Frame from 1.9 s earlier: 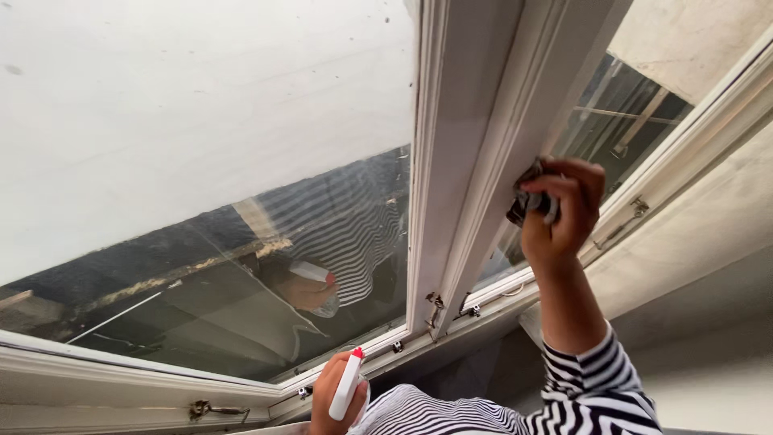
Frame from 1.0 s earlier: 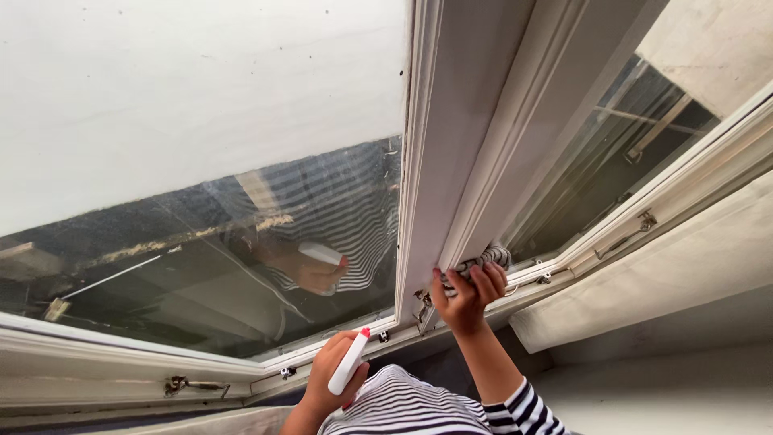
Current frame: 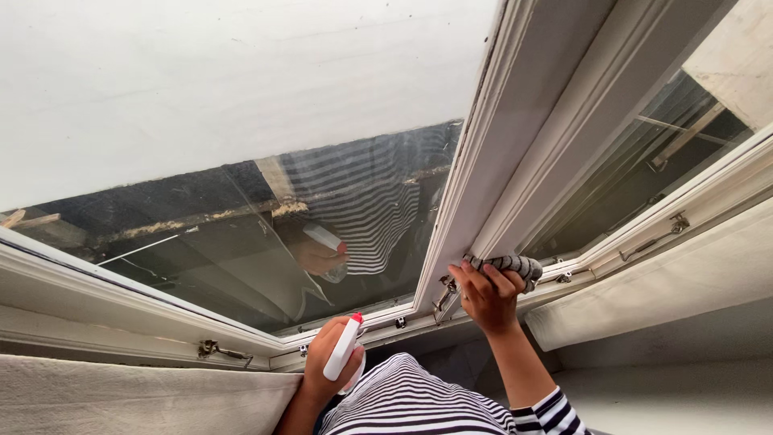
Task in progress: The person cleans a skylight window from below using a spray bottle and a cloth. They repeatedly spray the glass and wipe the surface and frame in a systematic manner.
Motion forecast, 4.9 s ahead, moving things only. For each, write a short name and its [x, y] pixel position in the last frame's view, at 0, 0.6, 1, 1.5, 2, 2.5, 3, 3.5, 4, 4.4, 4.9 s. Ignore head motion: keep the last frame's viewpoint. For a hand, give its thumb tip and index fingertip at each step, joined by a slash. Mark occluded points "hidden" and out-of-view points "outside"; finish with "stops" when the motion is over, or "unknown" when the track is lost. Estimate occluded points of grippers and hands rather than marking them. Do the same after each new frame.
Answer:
spray bottle with white head and red nozzle: [345, 354] [329, 363] [335, 351] [352, 346] [355, 352] [347, 353] [349, 354] [363, 353] [368, 348] [378, 350] [383, 351]
gray striped cloth: [507, 268] [558, 214] [594, 191] [521, 264] [613, 171] [585, 190] [550, 233] [634, 136] [569, 201] [587, 183] [503, 267]
left hand: [362, 350]/[357, 331] [345, 356]/[341, 331] [352, 347]/[350, 332] [367, 345]/[366, 331] [369, 348]/[369, 324] [361, 349]/[357, 326] [363, 346]/[360, 329] [376, 346]/[375, 322] [384, 343]/[382, 329] [391, 345]/[392, 322] [398, 349]/[397, 331]
right hand: [458, 271]/[457, 269] [543, 234]/[613, 196] [575, 206]/[638, 173] [512, 264]/[531, 256] [619, 156]/[632, 140] [580, 181]/[604, 183] [544, 220]/[557, 226] [642, 130]/[658, 134] [572, 195]/[585, 198] [596, 186]/[604, 189] [504, 268]/[509, 270]

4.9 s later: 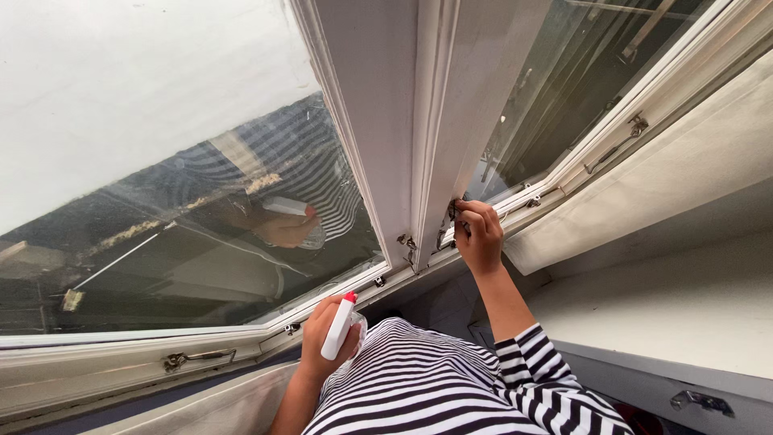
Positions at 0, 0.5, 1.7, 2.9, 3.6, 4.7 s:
spray bottle with white head and red nozzle: [343, 330] [337, 332] [317, 338] [284, 342] [275, 348] [277, 351]
gray striped cloth: [458, 215] [455, 215] [470, 229] [422, 250] [428, 237] [419, 247]
left hand: [358, 324]/[354, 306] [352, 326]/[347, 304] [332, 327]/[324, 315] [301, 335]/[294, 317] [291, 340]/[285, 327] [294, 342]/[289, 321]
right hand: [459, 215]/[463, 217] [461, 219]/[462, 219] [462, 223]/[479, 224] [427, 243]/[439, 238] [430, 228]/[435, 231] [424, 233]/[425, 232]

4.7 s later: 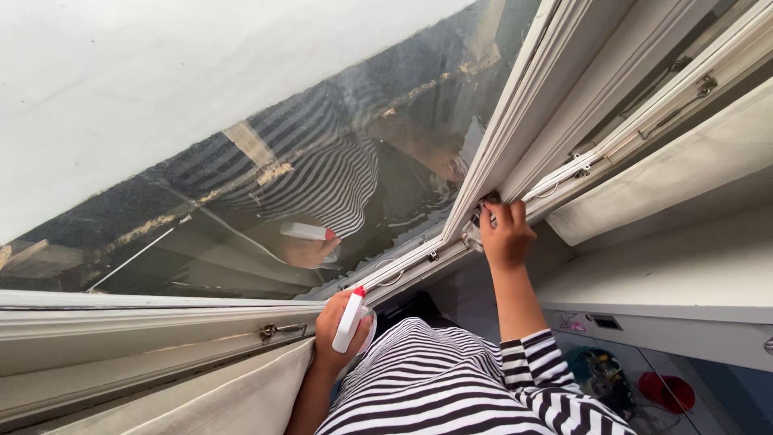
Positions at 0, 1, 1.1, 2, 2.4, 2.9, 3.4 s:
spray bottle with white head and red nozzle: [353, 324] [357, 318] [357, 321] [366, 315] [368, 308] [362, 312] [362, 341]
gray striped cloth: [482, 217] [497, 215] [510, 205] [527, 172] [550, 122] [488, 157] [407, 287]
left hand: [368, 315]/[362, 294] [370, 310]/[362, 290] [371, 313]/[363, 292] [381, 307]/[373, 292] [384, 302]/[374, 288] [378, 306]/[368, 295] [378, 339]/[363, 317]
right hand: [486, 203]/[489, 202] [493, 213]/[497, 208] [504, 202]/[510, 199] [507, 177]/[542, 160] [514, 138]/[527, 120] [440, 170]/[423, 157] [412, 268]/[401, 279]

